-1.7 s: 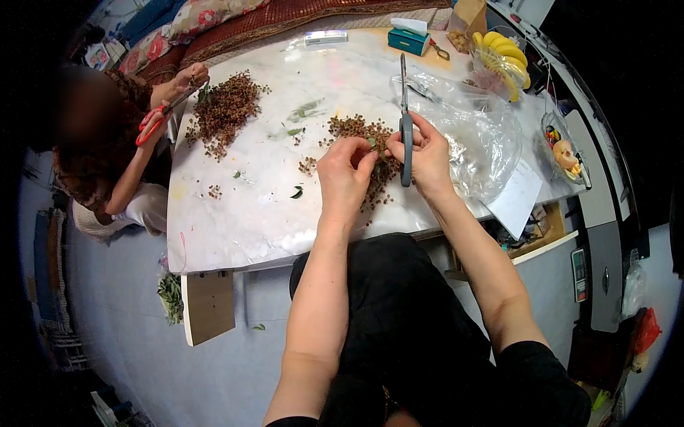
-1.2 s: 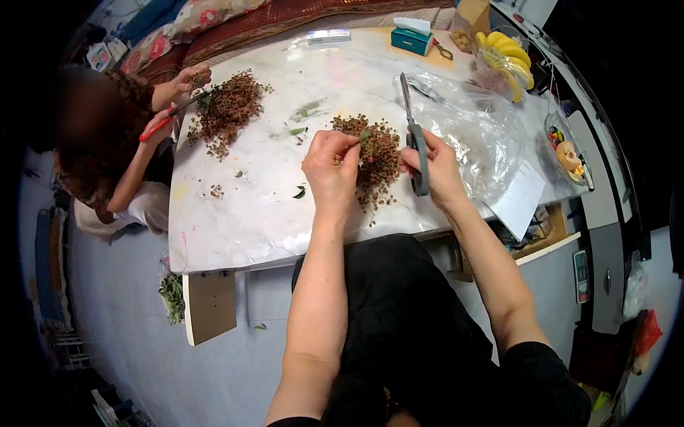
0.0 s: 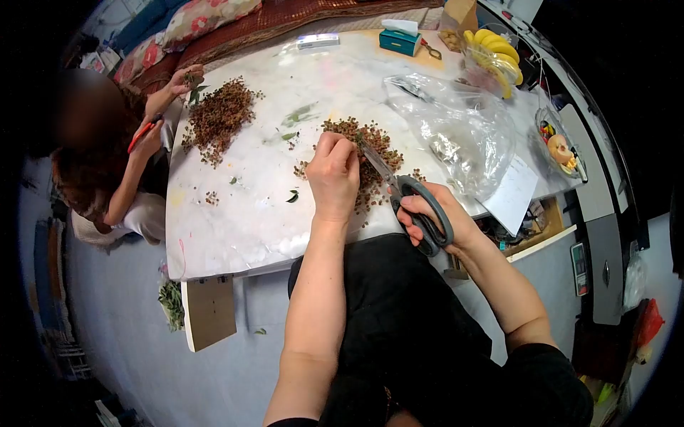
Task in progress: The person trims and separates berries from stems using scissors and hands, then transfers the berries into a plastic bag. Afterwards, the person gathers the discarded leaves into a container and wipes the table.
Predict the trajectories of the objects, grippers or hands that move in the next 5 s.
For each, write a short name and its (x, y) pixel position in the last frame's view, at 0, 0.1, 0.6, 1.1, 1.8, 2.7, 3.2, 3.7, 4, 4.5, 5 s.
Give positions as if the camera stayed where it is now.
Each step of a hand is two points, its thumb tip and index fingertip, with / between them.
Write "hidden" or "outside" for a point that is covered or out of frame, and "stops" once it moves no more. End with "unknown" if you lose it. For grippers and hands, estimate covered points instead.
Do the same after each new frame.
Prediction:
grey-handled scissors: (404, 194) (403, 194) (403, 192) (402, 190) (401, 189) (402, 190) (403, 186) (405, 183) (405, 169) (405, 161) (416, 162)
small leafy berry sprig: (359, 142) (360, 142) (345, 136) (346, 138) (349, 140) (341, 138) (344, 139) (335, 139) (338, 143) (343, 139) (331, 138)
left hand: (352, 150)/(352, 149) (352, 150)/(352, 149) (335, 144)/(335, 143) (337, 144)/(335, 138) (340, 144)/(339, 140) (334, 142)/(332, 138) (338, 144)/(336, 140) (324, 140)/(323, 138) (327, 140)/(327, 138) (336, 140)/(336, 138) (318, 140)/(319, 137)
right hand: (403, 199)/(403, 204) (402, 198)/(403, 205) (402, 199)/(404, 205) (406, 199)/(392, 194) (403, 203)/(399, 202) (406, 200)/(399, 183) (409, 197)/(403, 179) (413, 199)/(408, 178) (424, 188)/(415, 160) (424, 172)/(416, 156) (432, 177)/(424, 154)

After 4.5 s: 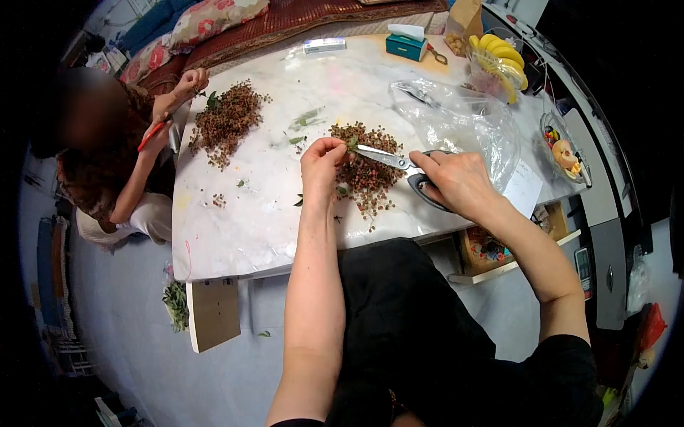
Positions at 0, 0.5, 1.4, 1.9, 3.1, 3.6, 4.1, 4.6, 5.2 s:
grey-handled scissors: (411, 167) (422, 167) (441, 183) (450, 179) (441, 183) stops
small leafy berry sprig: (351, 144) (339, 142) (201, 211) (161, 269) hidden hidden hidden hidden hidden
small bare twig: (338, 219) (338, 219) (338, 219) (338, 219) (338, 219) (282, 218) hidden hidden hidden
left hand: (343, 145)/(344, 143) (325, 144)/(327, 141) (181, 205)/(181, 202) (153, 273)/(151, 272) (323, 210)/(322, 201) (276, 217)/(281, 212) (155, 280)/(154, 275) (296, 206)/(289, 185) (313, 128)/(309, 114)
right hand: (431, 177)/(423, 161) (438, 182)/(431, 160) (444, 198)/(448, 178) (452, 198)/(451, 176) (442, 198)/(449, 176) stops

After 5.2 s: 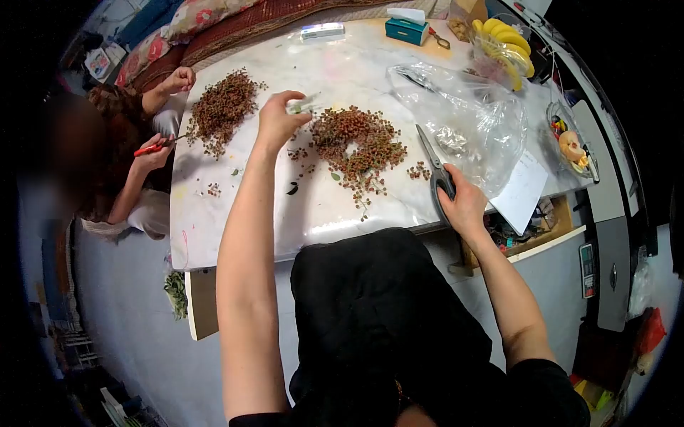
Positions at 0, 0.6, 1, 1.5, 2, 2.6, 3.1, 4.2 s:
left hand: (306, 114)/(302, 100) (338, 154)/(343, 141) (344, 160)/(348, 151) (344, 174)/(340, 159) (339, 160)/(336, 157) (162, 267)/(160, 267) (286, 195)/(284, 180) (280, 129)/(282, 118)

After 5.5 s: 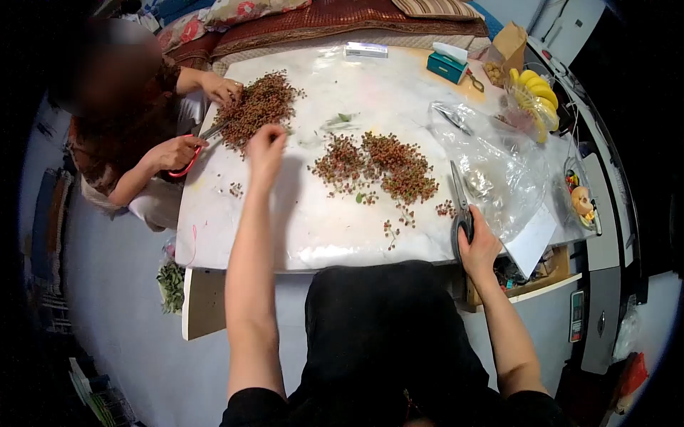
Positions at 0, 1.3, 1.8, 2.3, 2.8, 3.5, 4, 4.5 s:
grey-handled scissors: (462, 210) (518, 291) (505, 270) hidden hidden hidden hidden hidden
clear plastic bag: (489, 165) (489, 165) (489, 165) (489, 165) (484, 167) (498, 211) (469, 264) (439, 288)
left hand: (280, 137)/(279, 134) (323, 201)/(324, 197) (176, 253)/(166, 239) (339, 121)/(347, 117) (243, 158)/(242, 144) (465, 210)/(441, 152) (419, 284)/(444, 240) (384, 330)/(355, 293)
right hand: (462, 229)/(473, 205) (518, 295)/(520, 292) (504, 286)/(507, 284) (488, 316)/(488, 299) (518, 175)/(525, 159) (542, 261)/(543, 254) (503, 260)/(508, 238) outside

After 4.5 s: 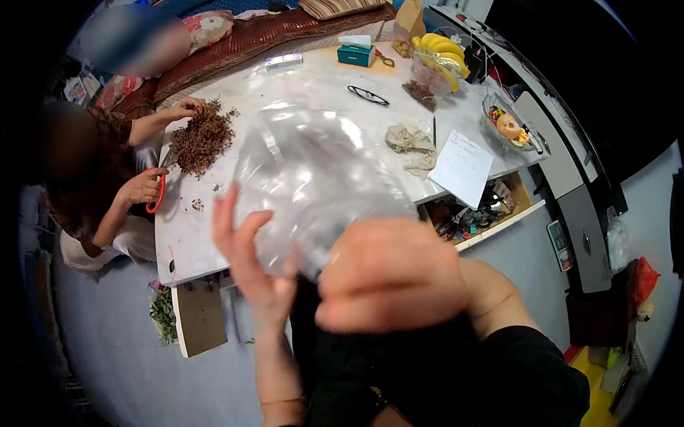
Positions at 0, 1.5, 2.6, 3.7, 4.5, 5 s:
clear plastic bag: (315, 181) (263, 262) (258, 226) (264, 215) stops
bunch of reddish-brown berries: (308, 150) (308, 150) (308, 150) (297, 132) (276, 148) (253, 163)
left hand: (302, 240)/(271, 214) (187, 287)/(191, 263) (179, 254)/(178, 237) (182, 188)/(174, 176) (197, 151)/(197, 150) (214, 214)/(208, 210)
right hand: (348, 311)/(329, 312) (336, 212)/(334, 184) (338, 153)/(345, 149) (302, 124)/(300, 120) (294, 140)/(288, 136) (280, 141)/(273, 137)

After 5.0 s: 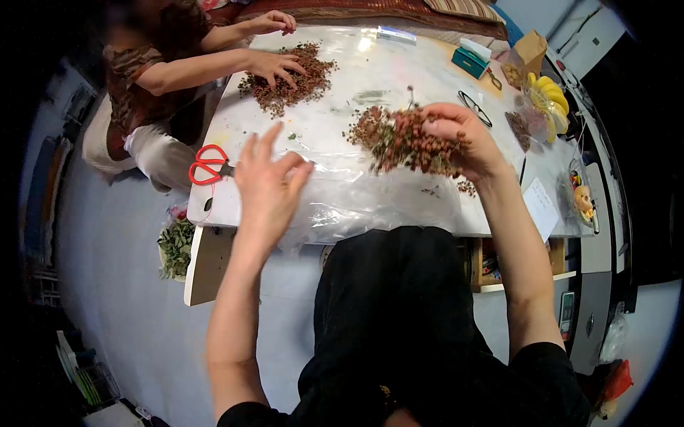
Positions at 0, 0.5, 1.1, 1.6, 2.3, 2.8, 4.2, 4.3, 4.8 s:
clear plastic bag: (358, 197) (358, 197) (340, 164) (339, 160) (328, 173) (343, 177) (317, 178) (315, 181) (317, 158)
bunch of reddish-brown berries: (409, 142) (377, 146) (332, 146) (351, 153) (351, 153) (351, 153) (351, 153) (351, 153) (320, 160)
small bunch of reddish-brown berries: hidden (445, 154) (445, 154) (430, 159) (377, 106) hidden hidden hidden hidden
few loose berry clusters: (467, 188) (467, 188) (467, 188) (467, 188) (467, 188) (467, 188) (355, 117) (343, 156) hidden
left hand: (303, 171)/(297, 163) (299, 232)/(304, 240) (254, 160)/(262, 163) (249, 168)/(249, 174) (249, 180)/(248, 182) (249, 190)/(250, 191) (247, 152)/(233, 138) (253, 152)/(237, 142) (213, 108)/(212, 110)
right hand: (425, 127)/(416, 118) (379, 135)/(375, 131) (333, 151)/(322, 126) (418, 182)/(429, 135) (359, 107)/(355, 102) (448, 159)/(454, 131) (360, 133)/(358, 120) (349, 158)/(343, 136) (385, 100)/(386, 103)

